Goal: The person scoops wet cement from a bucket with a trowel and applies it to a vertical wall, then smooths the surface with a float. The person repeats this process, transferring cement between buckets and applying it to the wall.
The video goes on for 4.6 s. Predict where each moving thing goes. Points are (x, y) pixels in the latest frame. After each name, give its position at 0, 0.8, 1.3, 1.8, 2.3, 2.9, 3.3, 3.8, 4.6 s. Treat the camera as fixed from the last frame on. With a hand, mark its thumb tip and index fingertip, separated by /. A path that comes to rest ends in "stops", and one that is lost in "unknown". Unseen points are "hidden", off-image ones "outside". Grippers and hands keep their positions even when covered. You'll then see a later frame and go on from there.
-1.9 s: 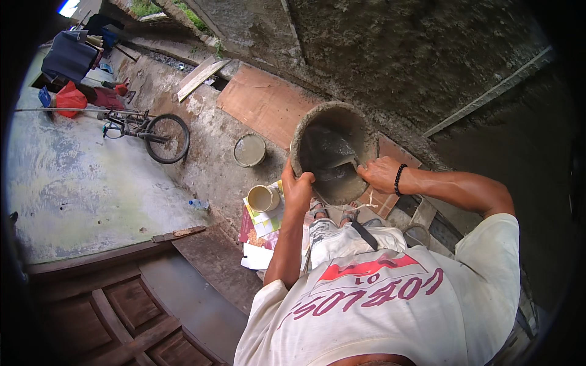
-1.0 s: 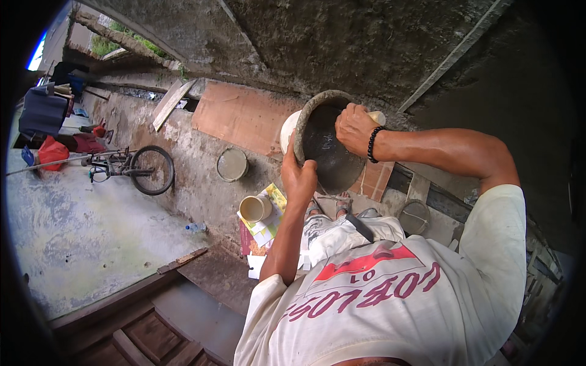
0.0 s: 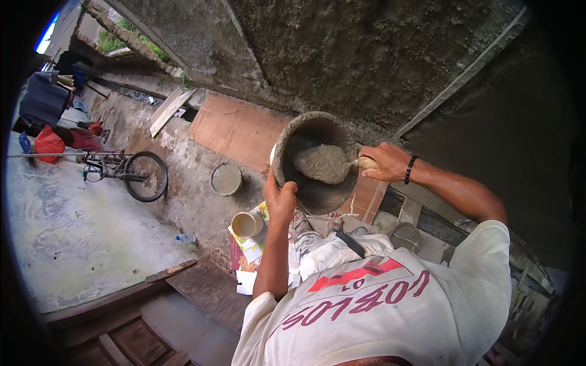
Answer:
white cement bucket: (315, 163) (295, 181) (313, 167) (303, 163) (291, 154) (290, 161) (299, 158) (296, 159) (287, 164)
pointed trowel with wooden handle: (341, 163) (417, 30) (336, 142) (333, 166) (310, 161) (404, 30) (385, 71) (319, 169) (290, 150)
left hand: (292, 186)/(284, 160) (279, 202)/(269, 181) (293, 188)/(284, 161) (290, 182)/(280, 146) (268, 182)/(256, 158) (267, 190)/(255, 166) (279, 184)/(267, 162) (284, 195)/(265, 172) (264, 197)/(254, 173)
right hand: (369, 173)/(365, 158) (435, 38)/(434, 29) (360, 152)/(354, 144) (348, 170)/(341, 162) (345, 171)/(335, 154) (423, 36)/(427, 36) (412, 83)/(410, 75) (319, 180)/(319, 174) (322, 161)/(307, 152)

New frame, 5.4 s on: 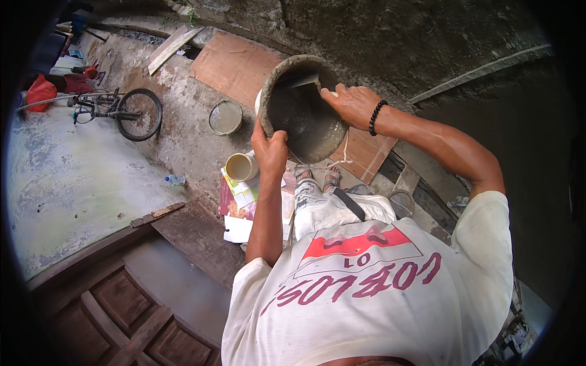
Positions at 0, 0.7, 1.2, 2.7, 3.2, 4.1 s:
white cement bucket: (303, 110) (274, 98) (298, 86) (313, 107) (333, 101) (290, 77)
pointed trowel with wooden handle: (313, 82) (295, 110) (335, 83) (448, 10) (404, 80) (302, 84)
left hand: (282, 133)/(271, 108) (255, 118)/(245, 96) (280, 111)/(266, 77) (294, 136)/(277, 112) (308, 131)/(296, 105) (253, 102)/(248, 71)
right hand: (343, 108)/(334, 96) (319, 129)/(316, 119) (334, 95)/(333, 82) (477, 25)/(474, 18) (426, 100)/(426, 98) (333, 100)/(321, 87)

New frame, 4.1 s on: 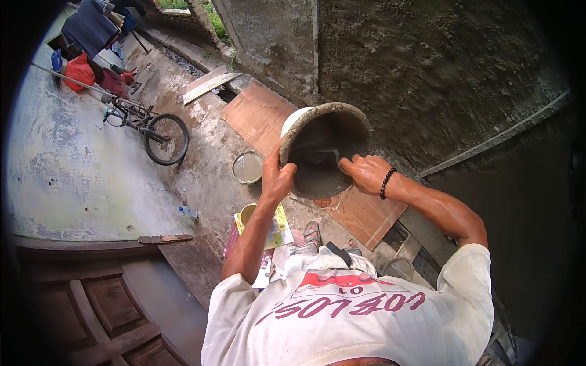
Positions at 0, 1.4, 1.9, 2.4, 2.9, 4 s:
white cement bucket: (325, 150) (328, 160) (324, 151) (321, 147) (317, 156) (281, 167)
pointed trowel with wooden handle: (333, 156) (328, 168) (352, 137) (351, 146) (333, 177) (433, 56)
left hand: (292, 166)/(291, 137) (298, 171)/(300, 147) (308, 169)/(302, 135) (308, 167)/(304, 133) (300, 173)/(297, 140) (263, 189)/(253, 171)
right hand: (356, 174)/(348, 162) (353, 189)/(342, 172) (350, 157)/(354, 149) (354, 161)/(360, 160) (337, 187)/(332, 170) (455, 68)/(453, 69)

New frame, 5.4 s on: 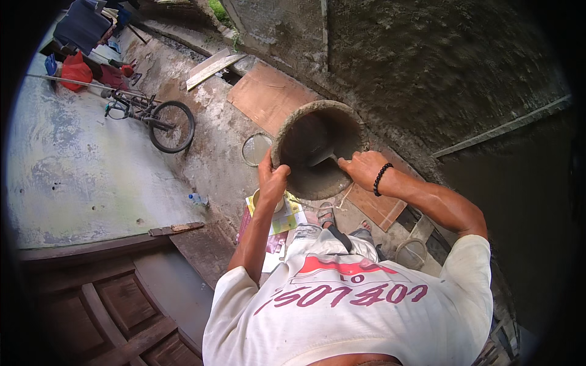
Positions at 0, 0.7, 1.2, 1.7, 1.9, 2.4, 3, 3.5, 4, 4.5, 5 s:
white cement bucket: (320, 150) (328, 145) (336, 142) (343, 142) (343, 142) (341, 139) (347, 136) (315, 128) (275, 172) (303, 176) (378, 182)
pointed trowel with wooden handle: (330, 156) (349, 148) (347, 157) (359, 165) (377, 132) (372, 138) (367, 157) (332, 138) (383, 124) (476, 88) (403, 189)
left hand: (289, 168)/(286, 143) (303, 165)/(293, 140) (315, 164)/(304, 138) (322, 168)/(308, 140) (324, 169)/(315, 139) (321, 166)/(315, 135) (322, 160)/(325, 125) (294, 154)/(282, 132) (261, 192)/(249, 176) (290, 199)/(276, 188) (358, 196)/(352, 186)
right hand: (354, 170)/(344, 157) (373, 171)/(359, 155) (361, 185)/(355, 162) (372, 192)/(370, 176) (384, 168)/(380, 147) (387, 161)/(384, 147) (370, 159)/(371, 152) (361, 162)/(359, 142) (444, 125)/(425, 99) (490, 114)/(487, 102) (414, 211)/(414, 198)

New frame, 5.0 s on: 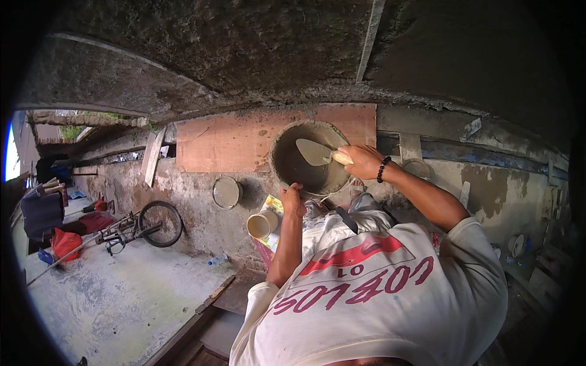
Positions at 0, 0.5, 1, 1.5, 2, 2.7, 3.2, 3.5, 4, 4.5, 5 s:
white cement bucket: (310, 158) (306, 153) (310, 146) (333, 159) (342, 158) (332, 136) (330, 140) (336, 145) (342, 150) stops
pointed trowel with wooden handle: (324, 155) (313, 168) (313, 162) (345, 168) (353, 165) (341, 141) (338, 145) (344, 148) stops
plastering float: hidden (432, 203) (432, 203) (432, 203) (432, 203) (432, 203) (432, 203) (438, 210) (448, 185) (385, 117) (362, 26)
left hand: (300, 185)/(292, 180) (286, 175)/(288, 171) (291, 166)/(293, 160) (314, 176)/(315, 168) (331, 176)/(331, 172) (325, 151)/(325, 147) (320, 153)/(319, 148) (320, 154)/(312, 149) (324, 150)/(310, 140) (334, 142)/(331, 128) (323, 135)/(320, 123)
right hand: (350, 167)/(344, 153) (339, 181)/(345, 186) (371, 252)/(371, 252) (396, 241)/(393, 238) (402, 250)/(400, 245) (410, 211)/(408, 212) (428, 204)/(425, 208) (436, 214)/(434, 219) (451, 198)/(454, 195) (400, 128)/(391, 121) (361, 50)/(372, 38)

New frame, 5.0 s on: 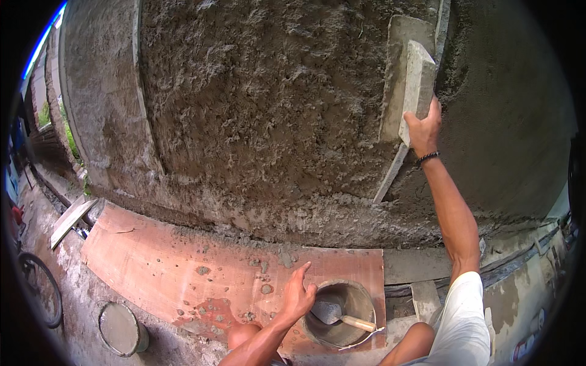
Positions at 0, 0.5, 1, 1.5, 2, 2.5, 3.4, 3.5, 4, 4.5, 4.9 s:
plastering float: (408, 81) (363, 23) (367, 17) (304, 82) (283, 132) (280, 136) (265, 179) (260, 111) (253, 49) (275, 27) (245, 147)
left hand: (313, 285)/(309, 263) (296, 274)/(292, 256) (306, 276)/(303, 257) (316, 275)/(312, 256) (324, 276)/(321, 257) (322, 276)/(319, 259) (316, 277)/(314, 257) (307, 275)/(304, 256) (310, 275)/(307, 258) (319, 270)/(314, 253) (317, 272)/(312, 254)
right hand: (411, 110)/(426, 90) (368, 41)/(374, 11) (355, 15)/outside (334, 101)/(318, 70) (313, 146)/(289, 122) (305, 157)/(288, 133) (291, 184)/(272, 172) (287, 133)/(272, 109) (264, 76)/(245, 53) (269, 47)/(252, 19) (269, 159)/(249, 148)

